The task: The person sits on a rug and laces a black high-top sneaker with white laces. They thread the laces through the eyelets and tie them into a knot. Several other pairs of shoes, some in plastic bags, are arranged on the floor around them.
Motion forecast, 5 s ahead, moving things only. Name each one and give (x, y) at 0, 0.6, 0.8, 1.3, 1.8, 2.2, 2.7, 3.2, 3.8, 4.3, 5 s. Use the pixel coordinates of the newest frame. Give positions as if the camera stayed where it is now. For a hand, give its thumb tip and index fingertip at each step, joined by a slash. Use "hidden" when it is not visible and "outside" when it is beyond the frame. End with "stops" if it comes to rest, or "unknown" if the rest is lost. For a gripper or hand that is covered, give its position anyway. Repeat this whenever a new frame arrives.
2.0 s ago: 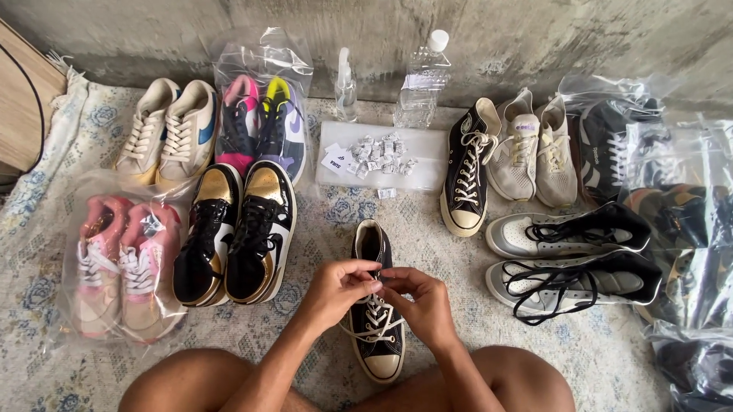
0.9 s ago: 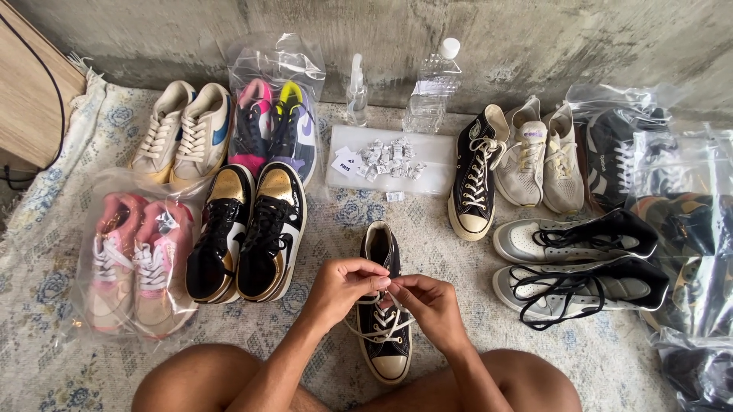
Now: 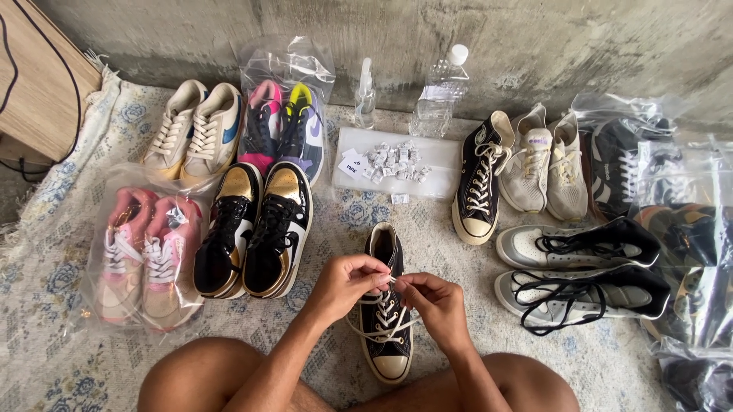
white shoelace: (387, 307) (388, 307) (386, 307) (383, 308) (383, 308) (382, 308) (383, 307) (382, 302) (381, 306) (384, 312) (381, 324)
left hand: (388, 281)/(391, 274) (387, 282)/(389, 276) (387, 281)/(388, 276) (385, 284)/(388, 277) (386, 286)/(388, 278) (386, 287)/(389, 281) (384, 284)/(388, 276) (350, 257)/(354, 247) (322, 261)/(325, 275) (337, 280)/(337, 286) (403, 302)/(400, 312)
right hand: (399, 286)/(395, 283) (387, 296)/(392, 276) (390, 295)/(396, 271) (390, 295)/(396, 289) (386, 298)/(387, 288) (386, 299)/(386, 290) (386, 297)/(386, 291) (387, 300)/(383, 300) (403, 320)/(395, 328) (411, 334)/(404, 339) (403, 315)/(393, 311)

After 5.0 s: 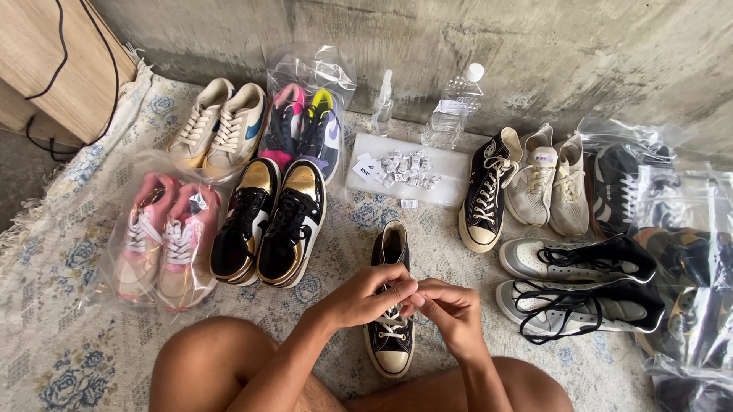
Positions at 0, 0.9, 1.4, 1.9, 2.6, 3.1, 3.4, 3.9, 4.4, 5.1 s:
white shoelace: (392, 309) (389, 297) (385, 296) (384, 295) (388, 305) (384, 315) (385, 315) (388, 319) (391, 313) (392, 312)
left hand: (413, 290)/(409, 302) (385, 254)/(367, 275) (362, 235)/(352, 262) (357, 238)/(348, 267) (364, 316)/(341, 324) (367, 328)/(360, 297) (372, 318)/(381, 306) (391, 287)/(378, 298) (388, 291)/(377, 299) (393, 308)/(380, 301)
right hand: (413, 302)/(404, 297) (393, 301)/(385, 308) (388, 298)/(384, 295) (383, 294)/(380, 291) (397, 288)/(392, 293) (385, 310)/(382, 312) (395, 328)/(391, 333) (390, 307)/(395, 308) (402, 305)/(399, 310) (401, 305)/(401, 312)

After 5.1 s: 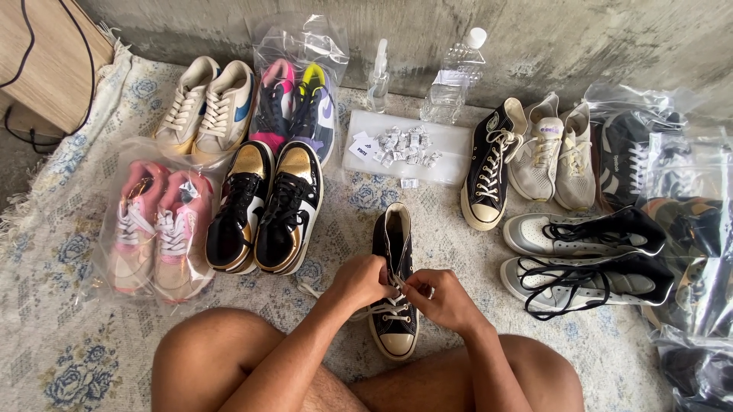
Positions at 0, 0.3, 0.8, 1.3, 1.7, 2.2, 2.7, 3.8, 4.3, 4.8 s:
white shoelace: (394, 298) (396, 297) (395, 298) (387, 282) (388, 278) (392, 289) (396, 289) (393, 304) (395, 297) (397, 297)
left hand: (395, 293)/(382, 286) (393, 282)/(389, 274) (389, 272)/(389, 280) (380, 226)/(381, 226) (326, 200)/(334, 220) (355, 317)/(345, 298) (356, 262)/(340, 277) (397, 284)/(399, 294) (384, 281)/(389, 269) (402, 281)/(401, 284)
right hand: (403, 291)/(403, 297) (407, 292)/(408, 298) (407, 288)/(406, 295) (408, 287)/(408, 294) (405, 289)/(409, 298) (429, 285)/(426, 288) (436, 312)/(435, 317) (394, 290)/(391, 266) (401, 271)/(400, 267) (408, 278)/(405, 270)

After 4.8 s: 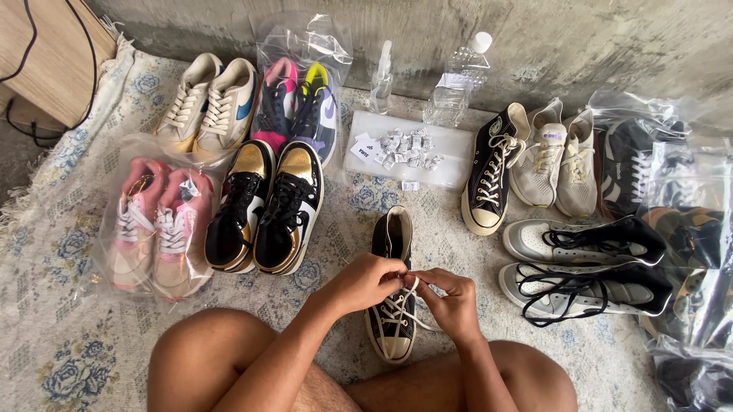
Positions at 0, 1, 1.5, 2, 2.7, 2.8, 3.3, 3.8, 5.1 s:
left hand: (402, 285)/(401, 288) (362, 292)/(365, 293) (408, 287)/(409, 287) (372, 297)/(362, 306) (357, 282)/(354, 286) (394, 277)/(397, 268) (400, 267)/(400, 277) (402, 286)/(400, 295) (394, 265)/(396, 275)
right hand: (408, 283)/(405, 275) (455, 277)/(454, 265) (416, 280)/(413, 271) (443, 263)/(442, 257) (438, 263)/(436, 258) (429, 265)/(427, 260) (419, 271)/(436, 236) (404, 280)/(406, 271) (402, 266)/(406, 265)

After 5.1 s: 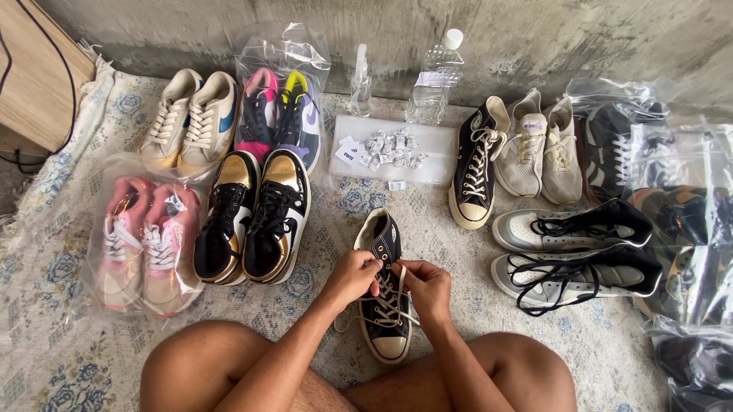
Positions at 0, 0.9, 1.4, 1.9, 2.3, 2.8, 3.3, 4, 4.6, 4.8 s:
white shoelace: (389, 296) (388, 295) (385, 287) (386, 281) (387, 279) (388, 281) (393, 285) (384, 289) stops
left hand: (381, 265)/(384, 274) (380, 273)/(382, 270) (350, 263)/(351, 270) (341, 262)/(339, 274) (324, 291)/(325, 302) (364, 288)/(352, 295) (388, 274)/(386, 274) (330, 308)/(329, 315) (368, 287)/(379, 262) (382, 272)/(380, 275)
right hand: (389, 265)/(393, 264) (399, 271)/(391, 262) (412, 257)/(407, 248) (513, 240)/(494, 224) (513, 241)/(491, 227) (489, 242)/(468, 230) (487, 243)/(466, 229) (473, 265)/(447, 250) (447, 273)/(425, 261) (440, 273)/(421, 262)

